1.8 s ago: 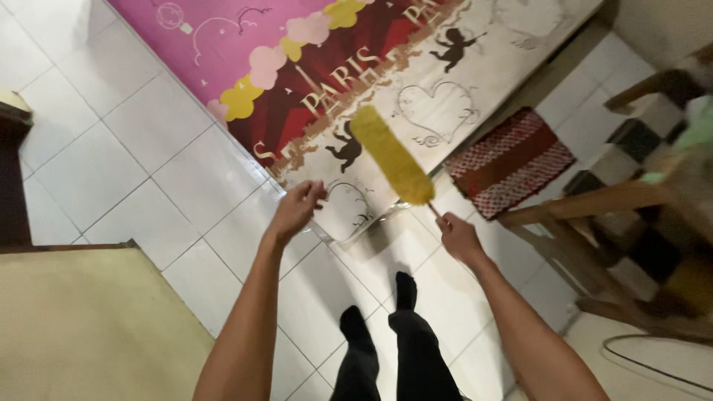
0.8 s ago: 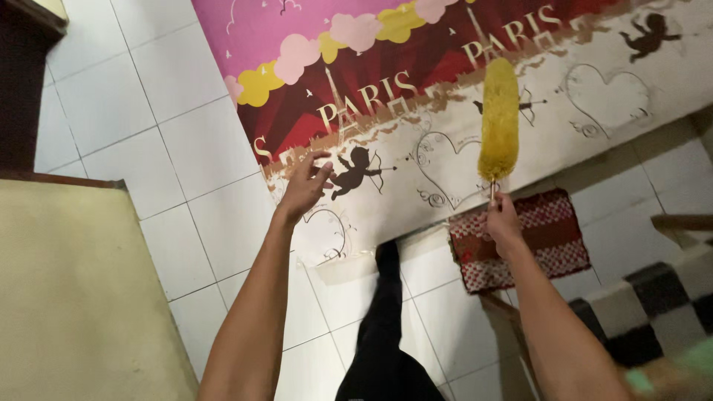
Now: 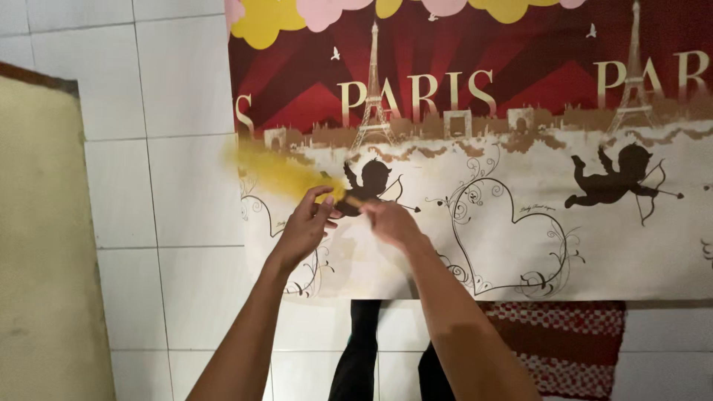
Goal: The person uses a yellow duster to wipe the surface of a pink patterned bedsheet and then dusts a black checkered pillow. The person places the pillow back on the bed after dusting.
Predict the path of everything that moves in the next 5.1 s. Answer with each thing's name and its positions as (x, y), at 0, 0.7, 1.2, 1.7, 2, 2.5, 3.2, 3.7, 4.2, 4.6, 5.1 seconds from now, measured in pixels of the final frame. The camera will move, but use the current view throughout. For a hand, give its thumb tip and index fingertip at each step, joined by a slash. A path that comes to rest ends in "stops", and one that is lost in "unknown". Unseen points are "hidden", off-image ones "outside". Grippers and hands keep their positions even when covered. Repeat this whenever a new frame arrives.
yellow duster: (292, 176) (332, 251) (310, 255) (606, 218) (409, 158) (624, 330) (572, 128) (374, 77) (579, 156) (695, 294) (564, 205)
left hand: (332, 196)/(334, 187) (326, 201)/(329, 197) (331, 199)/(328, 188) (326, 191)/(325, 183) (376, 182)/(376, 174) (360, 189)/(356, 207) (315, 145)/(324, 163) (337, 129)/(345, 146) (447, 155)/(444, 169) (500, 162)/(492, 176) (536, 151)/(524, 166)
right hand: (376, 214)/(371, 212) (414, 275)/(410, 273) (372, 260)/(372, 259) (521, 255)/(516, 260) (435, 246)/(430, 261) (526, 313)/(535, 309) (492, 179)/(495, 177) (435, 169)/(436, 152) (517, 237)/(522, 223) (588, 309)/(613, 308) (549, 303)/(563, 281)

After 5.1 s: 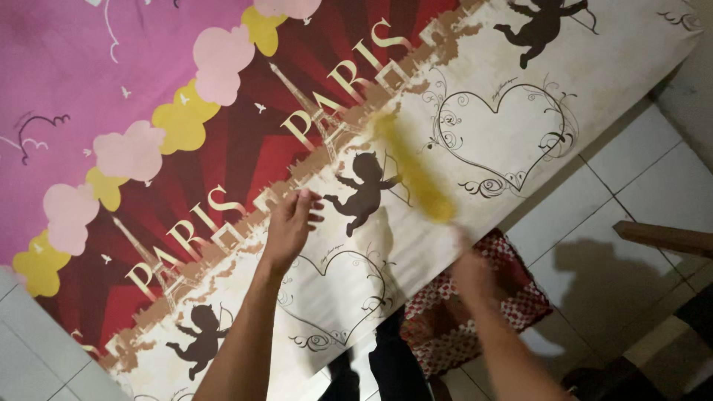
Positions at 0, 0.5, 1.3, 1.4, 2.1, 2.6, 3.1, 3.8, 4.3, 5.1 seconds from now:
yellow duster: (416, 173) (323, 154) (190, 166) (156, 235) (290, 141) (403, 95) (582, 109) (511, 39) (657, 107) outside
left hand: (306, 192)/(320, 201) (313, 214)/(325, 225) (178, 245)/(190, 239) (173, 249)/(184, 242) (275, 174)/(282, 171) (359, 141)/(361, 142) (378, 126)/(380, 124) (370, 120)/(371, 122) (371, 115)/(371, 116) (329, 139)/(331, 138)
right hand: (463, 262)/(463, 233) (390, 225)/(389, 220) (276, 201)/(276, 200) (245, 221)/(239, 208) (379, 182)/(375, 173) (420, 184)/(422, 173) (500, 181)/(503, 172) (474, 139)/(486, 120) (572, 163)/(575, 158) (501, 68)/(501, 67)

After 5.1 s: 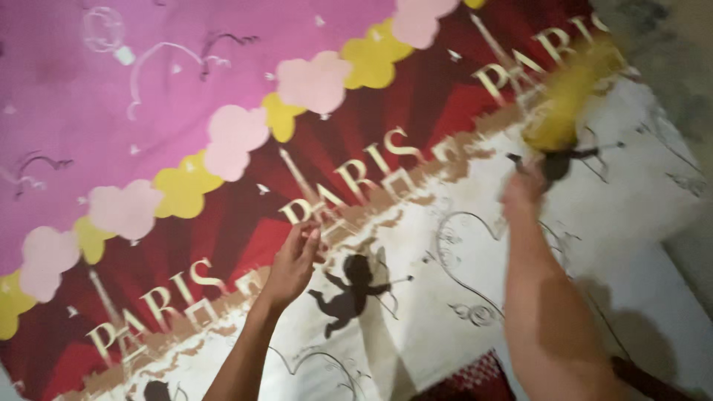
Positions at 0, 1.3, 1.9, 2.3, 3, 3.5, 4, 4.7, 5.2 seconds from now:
yellow duster: (569, 100) (251, 134) (71, 385) outside (228, 270) (475, 265) (600, 217) (580, 168) (371, 179)
left hand: (316, 230)/(320, 223) (78, 381)/(99, 375) outside outside (136, 365)/(152, 350) (245, 329)/(256, 313) (283, 287)/(288, 271) (335, 223)/(336, 212) (365, 202)/(364, 192)
right hand: (505, 165)/(506, 162) (298, 206)/(291, 211) (181, 364)/(172, 369) outside (318, 320)/(315, 304) (422, 345)/(426, 334) (522, 263)/(530, 259) (551, 244)/(551, 228) (473, 227)/(450, 204)

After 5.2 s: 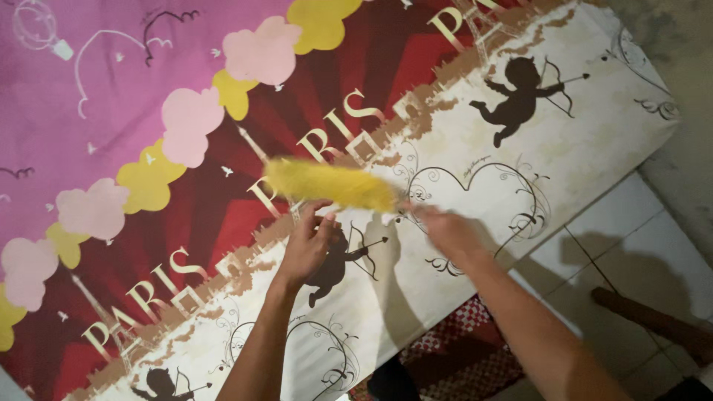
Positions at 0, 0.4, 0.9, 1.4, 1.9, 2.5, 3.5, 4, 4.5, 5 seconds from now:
yellow duster: (336, 186) (609, 119) (303, 55) (213, 207) (524, 17) (587, 93) (424, 44) outside hidden outside
left hand: (330, 218)/(329, 205) (328, 203)/(326, 190) (266, 143)/(267, 135) (247, 152)/(245, 145) (264, 147)/(263, 141) (317, 112)/(317, 105) unknown
right hand: (442, 224)/(418, 204) (553, 182)/(569, 174) (392, 86)/(385, 74) (314, 151)/(298, 152) (440, 73)/(443, 68) (543, 176)/(556, 156) (580, 325)/(544, 320) outside unknown

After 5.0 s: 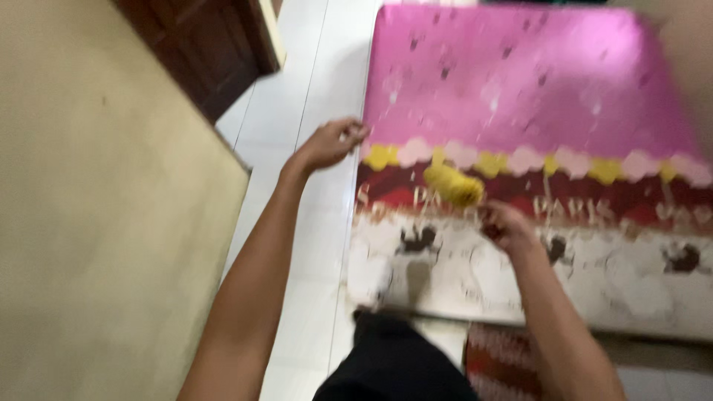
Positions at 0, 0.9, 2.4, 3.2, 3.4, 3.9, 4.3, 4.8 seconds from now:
yellow duster: (455, 186) (409, 84) (461, 74) (441, 74) (471, 122) (472, 130) (398, 33) (427, 171)
left hand: (369, 128)/(369, 127) (312, 12)/(319, 20) outside (431, 36)/(430, 43) (430, 37)/(429, 44) (430, 32)/(429, 39) (427, 39)/(426, 45) (432, 52)/(430, 59)
right hand: (485, 201)/(484, 201) (421, 98)/(421, 102) (437, 84)/(439, 87) (433, 100)/(438, 101) (439, 109)/(447, 114) (441, 117)/(440, 118) (401, 63)/(401, 63) (415, 157)/(416, 161)

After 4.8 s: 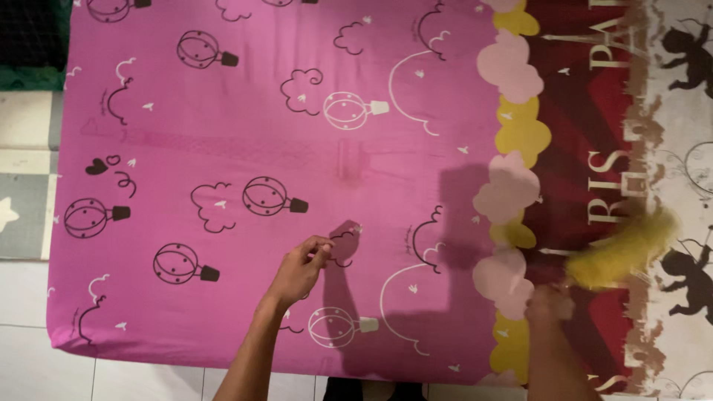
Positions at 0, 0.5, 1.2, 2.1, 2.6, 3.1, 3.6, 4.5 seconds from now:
yellow duster: (618, 252) (372, 220) (567, 189) (334, 160) (463, 150) (323, 154) (368, 71) outside
left hand: (328, 247)/(332, 246) (405, 239)/(406, 242) (400, 207)/(401, 208) (264, 210)/(272, 211) (201, 233)/(214, 234) (214, 180)/(227, 180) (270, 75)/(277, 72) (310, 2)/(311, 1)
right hand: (544, 265)/(539, 258) (451, 283)/(438, 268) (518, 259)/(523, 244) (396, 222)/(392, 218) (415, 197)/(413, 195) (406, 197)/(388, 188) (435, 123)/(436, 115) (494, 30)/(492, 29)

